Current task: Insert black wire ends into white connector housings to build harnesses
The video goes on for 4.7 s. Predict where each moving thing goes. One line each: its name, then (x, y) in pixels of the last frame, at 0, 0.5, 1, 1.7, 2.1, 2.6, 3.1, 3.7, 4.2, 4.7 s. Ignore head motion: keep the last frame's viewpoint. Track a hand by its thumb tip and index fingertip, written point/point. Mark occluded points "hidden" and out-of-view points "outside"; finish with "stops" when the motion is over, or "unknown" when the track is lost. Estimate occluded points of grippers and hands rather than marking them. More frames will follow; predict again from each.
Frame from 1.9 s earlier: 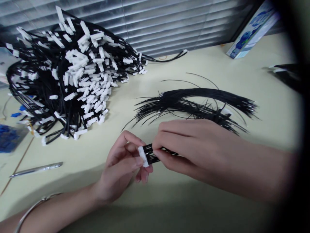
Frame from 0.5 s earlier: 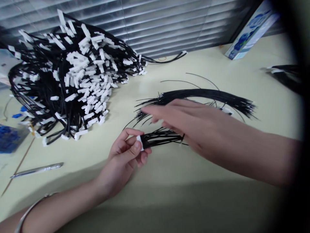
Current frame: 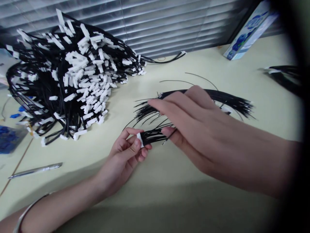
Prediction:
black wire harness with white connectors: (154, 136) (165, 135) (157, 138) (152, 143) (150, 146) (150, 148) (150, 148) (149, 151) (177, 164) (183, 159)
single thin black wire: (170, 136) (162, 131) (156, 126) (156, 138) (154, 145) (154, 148) (154, 149) hidden hidden hidden
left hand: (143, 139)/(141, 134) (141, 139)/(142, 135) (89, 142)/(147, 134) (143, 139)/(146, 143) (143, 144)/(148, 147) (144, 147)/(148, 148) (144, 148)/(148, 151) (145, 150)/(148, 153) (158, 168)/(155, 168) (162, 168)/(157, 170)

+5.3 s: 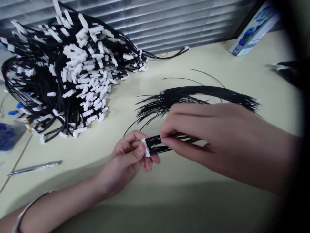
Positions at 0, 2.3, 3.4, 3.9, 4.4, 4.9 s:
black wire harness with white connectors: (157, 145) (152, 152) (193, 156) (186, 151) (175, 143) (153, 147)
single thin black wire: (162, 142) (162, 152) hidden hidden hidden hidden
single thin black wire: hidden hidden hidden (166, 122) (164, 113) (157, 148)
left hand: (147, 145)/(149, 147) (149, 149)/(150, 152) (164, 169)/(161, 171) (157, 158)/(156, 159) (150, 148)/(151, 150) (146, 146)/(151, 143)
right hand: (167, 136)/(170, 142) (160, 152)/(166, 160) (169, 117)/(170, 122) (172, 119)/(176, 124) (169, 112)/(168, 115) (171, 142)/(166, 156)

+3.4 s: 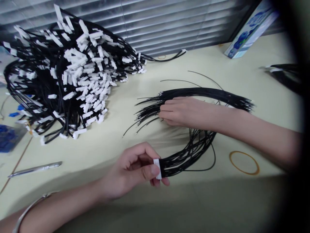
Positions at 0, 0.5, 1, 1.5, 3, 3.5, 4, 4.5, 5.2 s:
black wire harness with white connectors: (189, 155) (182, 150) (172, 143) (150, 147) (182, 159) (184, 154) (162, 146) (149, 145) (148, 145)
single thin black wire: hidden (164, 123) (160, 114) (154, 148) hidden hidden hidden hidden hidden
single thin black wire: hidden hidden hidden hidden hidden (156, 118) (150, 128) (153, 143) (152, 146)
left hand: (161, 167)/(158, 170) (154, 157)/(153, 158) (148, 148)/(149, 150) (144, 146)/(149, 143) (162, 168)/(158, 169) (159, 162)/(156, 163) (144, 143)/(145, 145) (142, 140)/(143, 142) (144, 143)/(145, 144)
right hand: (167, 118)/(168, 122) (170, 120)/(174, 124) (165, 113)/(164, 116) (168, 142)/(163, 155) (161, 119)/(157, 122) (162, 117)/(160, 118) (158, 127)/(159, 131) (158, 140)/(161, 146) (161, 147)/(158, 153)

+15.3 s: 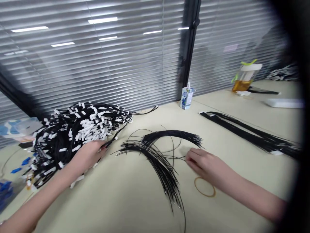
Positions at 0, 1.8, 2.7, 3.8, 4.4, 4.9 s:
two-branch black cable with white connectors: (112, 138) (101, 195) (155, 183) (166, 195) (159, 185) (159, 181)
bundle of loose black wires: (159, 165) hidden (162, 149) stops
single thin black wire: (179, 158) hidden (189, 167) (197, 162) (185, 164) hidden
left hand: (106, 147)/(107, 149) (117, 176)/(114, 174) (159, 178)/(159, 174) (162, 182)/(162, 172) (161, 179)/(160, 168) (163, 180)/(160, 170)

